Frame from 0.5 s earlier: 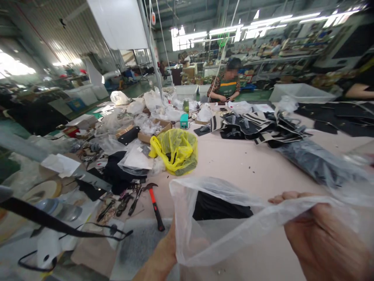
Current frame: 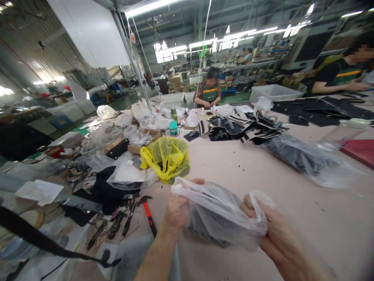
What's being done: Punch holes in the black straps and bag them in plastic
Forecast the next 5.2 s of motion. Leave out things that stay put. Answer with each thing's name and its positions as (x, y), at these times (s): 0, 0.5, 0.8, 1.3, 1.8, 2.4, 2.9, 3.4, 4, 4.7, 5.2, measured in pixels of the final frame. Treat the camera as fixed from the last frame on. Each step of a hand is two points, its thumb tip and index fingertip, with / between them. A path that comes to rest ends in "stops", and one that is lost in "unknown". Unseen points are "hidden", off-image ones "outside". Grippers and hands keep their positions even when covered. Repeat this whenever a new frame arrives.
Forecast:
translucent plastic bag of black straps: (217, 215) (216, 213) (212, 214) (216, 216) (208, 219) (217, 217) (213, 210) (218, 209) (216, 212) (217, 213) (216, 216)
left hand: (192, 195)/(194, 186) (214, 202)/(211, 208) (201, 196)/(201, 200) (215, 209)/(210, 213) (201, 203)/(200, 211) (196, 200)/(197, 205) (232, 227)/(233, 211) (237, 242)/(219, 185) (213, 231)/(223, 218) (213, 214)/(221, 214) (207, 219)/(213, 225)
right hand: (258, 195)/(263, 214) (248, 190)/(244, 196) (226, 196)/(231, 213) (204, 218)/(200, 210) (229, 207)/(228, 209) (215, 214)/(214, 223) (221, 244)/(218, 244) (227, 219)/(218, 213) (223, 224)/(221, 227) (218, 220)/(217, 221) (221, 236)/(209, 226)

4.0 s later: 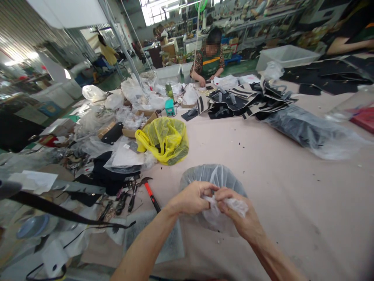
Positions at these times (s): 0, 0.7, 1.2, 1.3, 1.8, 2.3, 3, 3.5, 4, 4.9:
translucent plastic bag of black straps: (214, 191) (215, 192) (214, 194) (212, 193) (211, 181) (213, 183) (213, 180) (212, 184) (220, 159) (221, 148)
left hand: (211, 209)/(221, 196) (210, 193)/(219, 192) (204, 198)/(211, 203) (204, 196)/(210, 202) (196, 176)/(202, 171) (182, 175)/(188, 172) (181, 174)/(185, 175) (175, 181)/(179, 179) (209, 135)/(206, 136) (198, 164)/(196, 162)
right hand: (221, 204)/(218, 206) (216, 198)/(215, 200) (219, 213)/(206, 205) (219, 212)/(208, 201) (220, 178)/(227, 191) (224, 184)/(228, 195) (242, 178)/(242, 167) (234, 179)/(230, 172) (236, 159)/(231, 157) (235, 162)/(233, 161)

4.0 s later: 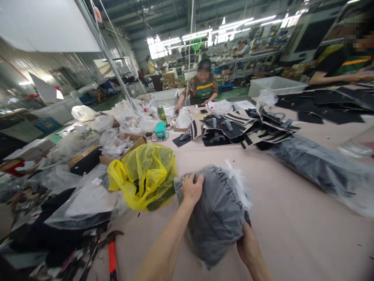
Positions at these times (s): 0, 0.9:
translucent plastic bag of black straps: (216, 212) (218, 192)
left hand: (201, 176)/(197, 174) (185, 218)/(185, 212)

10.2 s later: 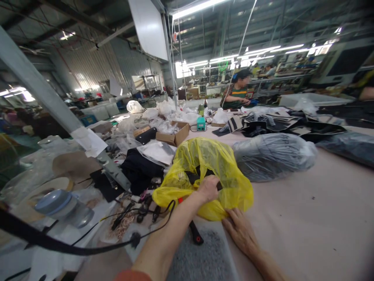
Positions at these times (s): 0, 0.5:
left hand: (216, 188)/(221, 184) (212, 150)/(209, 147)

